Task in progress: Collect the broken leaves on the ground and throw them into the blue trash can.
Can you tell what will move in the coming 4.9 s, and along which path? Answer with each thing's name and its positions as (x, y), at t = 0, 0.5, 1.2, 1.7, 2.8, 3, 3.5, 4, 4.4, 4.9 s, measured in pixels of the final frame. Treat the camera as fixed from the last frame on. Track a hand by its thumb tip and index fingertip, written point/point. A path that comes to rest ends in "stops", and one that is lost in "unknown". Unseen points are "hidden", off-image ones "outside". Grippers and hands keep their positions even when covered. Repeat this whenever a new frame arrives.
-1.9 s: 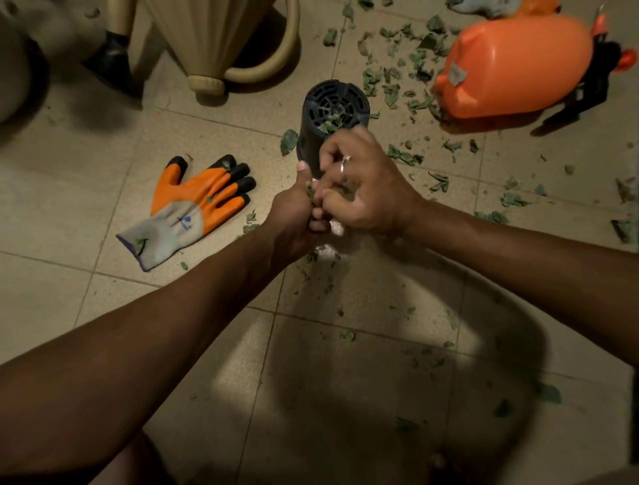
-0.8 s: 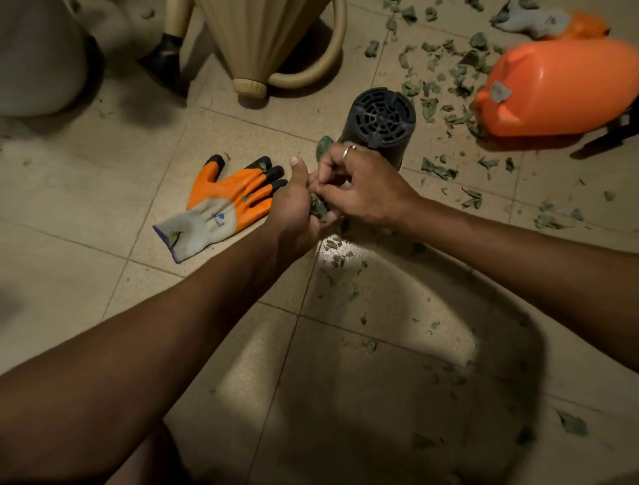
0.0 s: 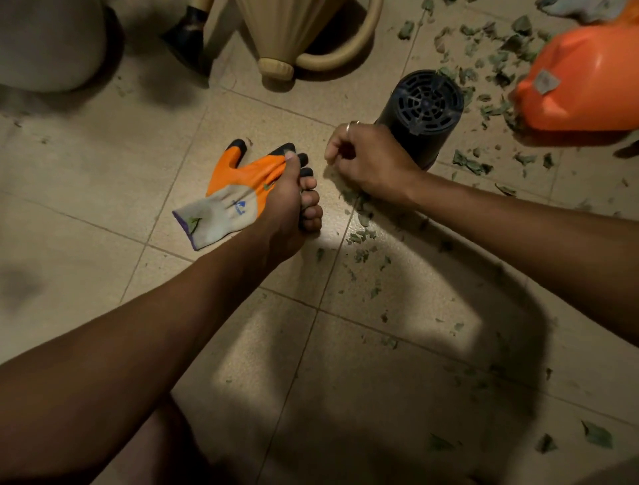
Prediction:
handful of broken green leaves: (303, 205) (327, 216) (309, 209) (372, 223) (400, 235) (402, 234) (420, 227) (418, 226) (413, 226) (447, 228)
long crumpled leaf piece: (471, 163) (471, 163) (471, 163) (471, 163) (471, 163) (471, 163) (471, 163) (457, 183) (446, 198) hidden
left hand: (291, 152)/(312, 188) (323, 165)/(349, 192) (301, 152)/(312, 191) (366, 166)/(412, 199) (390, 179)/(406, 221) (395, 181)/(411, 216) (422, 175)/(455, 206) (423, 199)/(436, 214) (417, 179)/(427, 212) (462, 178)/(471, 218)
right hand: (338, 164)/(330, 159) (334, 197)/(335, 190) (371, 247)/(366, 247) (378, 206)/(380, 197) (446, 221)/(441, 221) (446, 209)/(448, 201) (437, 211)/(440, 209) (443, 188)/(441, 185) (448, 199)/(464, 187) (468, 213)/(473, 211)

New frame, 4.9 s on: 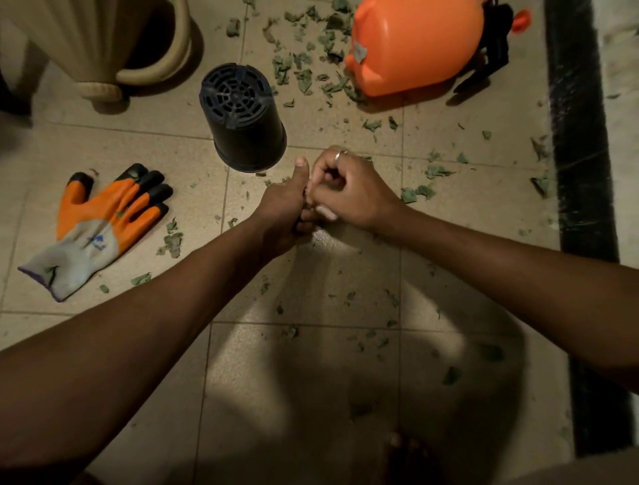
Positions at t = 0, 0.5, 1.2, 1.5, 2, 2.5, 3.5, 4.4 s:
handful of broken green leaves: (305, 208) (308, 206) (347, 221) (353, 213) (363, 215) (350, 218) (315, 213) (360, 218)
torn green leaf piece: (416, 193) (416, 193) (416, 193) (416, 193) (416, 193) (383, 200) hidden hidden
left hand: (302, 157)/(321, 193) (290, 161)/(312, 200) (348, 175)/(375, 192) (356, 168)/(363, 196) (364, 178)/(372, 200) (350, 180)/(363, 201) (314, 156)/(316, 191) (356, 172)/(383, 202)
right hand: (311, 189)/(317, 186) (364, 182)/(359, 185) (345, 204)/(346, 200) (401, 177)/(396, 166) (394, 210)/(410, 181) (391, 201)/(387, 193) (359, 269)/(346, 245) (374, 202)/(380, 198)

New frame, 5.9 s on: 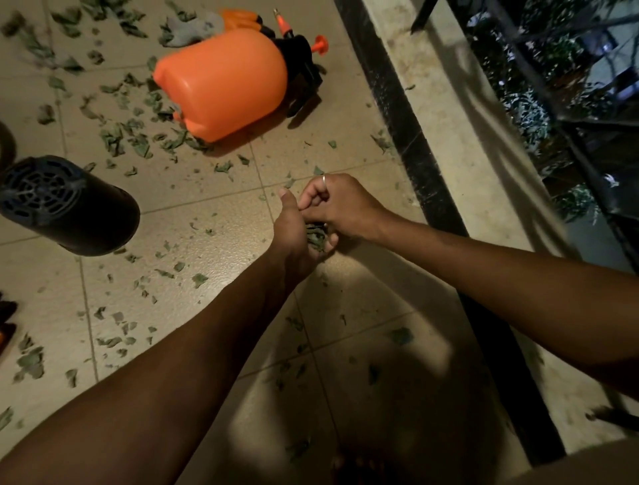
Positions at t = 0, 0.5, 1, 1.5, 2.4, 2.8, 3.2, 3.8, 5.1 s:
handful of broken green leaves: (316, 236) (317, 232) (298, 234) (249, 237) (230, 252) (228, 245) (214, 252) (201, 252) (207, 259)
left hand: (283, 188)/(330, 202) (301, 184)/(316, 212) (284, 185)/(296, 214) (209, 194)/(263, 207) (209, 204)/(226, 235) (211, 197)/(225, 227) (193, 208)/(210, 234) (174, 206)/(206, 230) (172, 207)/(225, 216)
right hand: (303, 213)/(302, 208) (378, 157)/(375, 135) (358, 154)/(347, 154) (246, 220)/(238, 213) (321, 152)/(314, 141) (286, 191)/(286, 190) (246, 216)/(241, 217) (191, 233)/(202, 224) (200, 238)/(190, 240)

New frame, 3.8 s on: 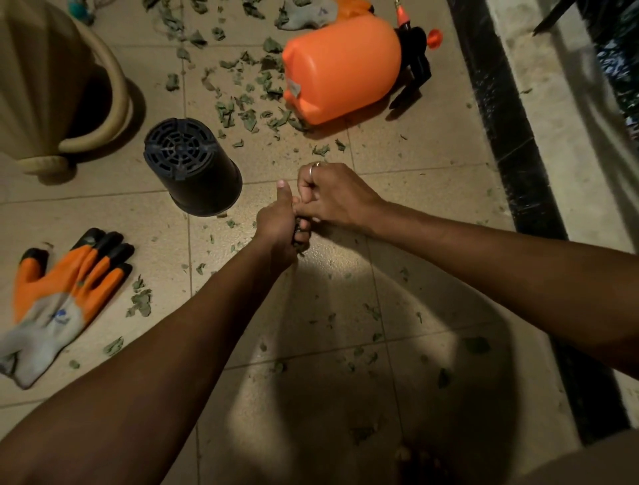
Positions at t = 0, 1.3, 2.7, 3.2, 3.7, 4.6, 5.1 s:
handful of broken green leaves: (297, 228) (307, 235) (292, 236) (251, 238) (276, 240) (265, 239) (335, 247)
left hand: (281, 181)/(305, 208) (284, 181)/(331, 196) (273, 179)/(319, 204) (228, 186)/(244, 220) (259, 188)/(295, 220) (251, 187)/(264, 220) (327, 192)/(345, 233)
right hand: (296, 208)/(308, 201) (307, 214)/(301, 214) (290, 217)/(291, 218) (281, 260)/(280, 244) (272, 221)/(274, 223) (294, 223)/(297, 226) (342, 229)/(345, 228)

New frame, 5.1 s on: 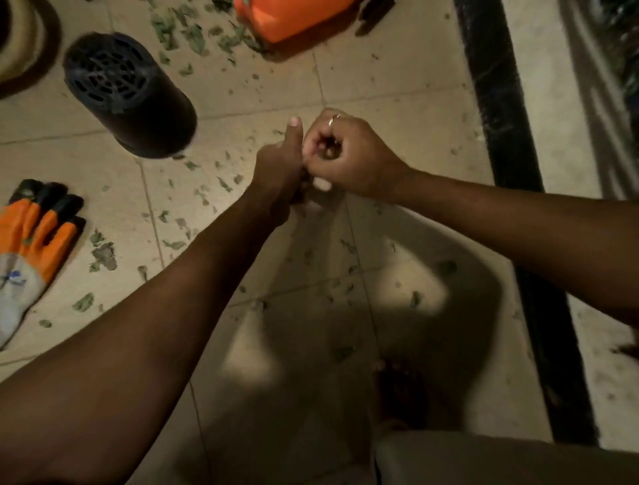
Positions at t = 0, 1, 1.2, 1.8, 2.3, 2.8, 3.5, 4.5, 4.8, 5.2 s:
handful of broken green leaves: (304, 180) (380, 288) (403, 287) (351, 322) (329, 334) (325, 336) (300, 351) (256, 351) (256, 346) (228, 342)
small dark green leaf piece: (414, 299) (414, 299) (414, 299) (414, 299) (377, 310) hidden hidden hidden hidden hidden
pointed green leaf piece: (343, 353) (343, 353) (343, 353) (343, 353) (343, 353) (343, 353) (309, 338) hidden hidden hidden
left hand: (290, 117)/(313, 163) (377, 224)/(393, 268) (401, 224)/(422, 269) (350, 255)/(346, 307) (324, 270)/(333, 316) (332, 277)/(336, 320) (297, 288)/(317, 335) (245, 300)/(263, 341) (236, 290)/(280, 324) (216, 276)/(239, 324)
right hand: (308, 159)/(312, 157) (415, 276)/(418, 271) (413, 282)/(410, 278) (414, 301)/(422, 276) (380, 306)/(390, 296) (376, 319)/(371, 316) (309, 346)/(314, 341) (305, 310)/(298, 307) (256, 330)/(264, 328) (265, 314)/(261, 315)

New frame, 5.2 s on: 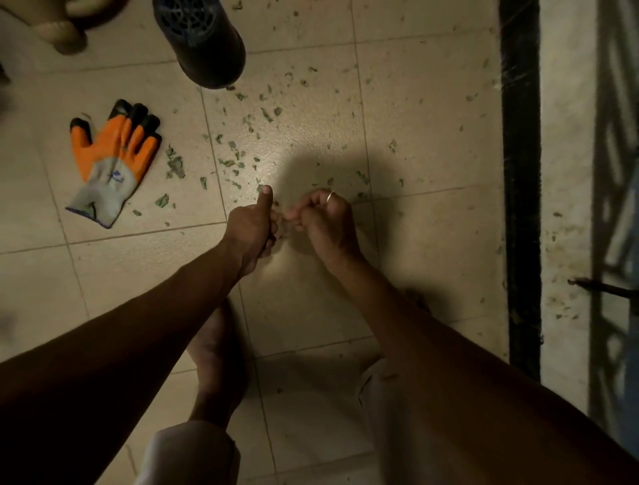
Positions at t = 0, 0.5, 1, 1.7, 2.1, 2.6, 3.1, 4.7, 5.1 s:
handful of broken green leaves: (271, 230) (216, 207) (176, 222) (156, 231) (141, 236) (138, 233) (153, 228) (138, 252) (131, 262)
small green leaf piece: (162, 201) (162, 201) (162, 201) (162, 201) (162, 201) (131, 219) hidden hidden hidden
left hand: (265, 183)/(279, 218) (180, 146)/(219, 178) (153, 185)/(181, 199) (99, 202)/(163, 201) (103, 206)/(136, 225) (91, 208)/(144, 221) (113, 199)/(143, 215) (94, 240)/(129, 249) (85, 249)/(118, 255)
right hand: (298, 211)/(296, 211) (207, 188)/(211, 188) (158, 170)/(152, 148) (137, 217)/(131, 213) (155, 207)/(147, 190) (137, 211)/(136, 213) (168, 193)/(165, 173) (134, 215)/(137, 207) (135, 214)/(127, 216)

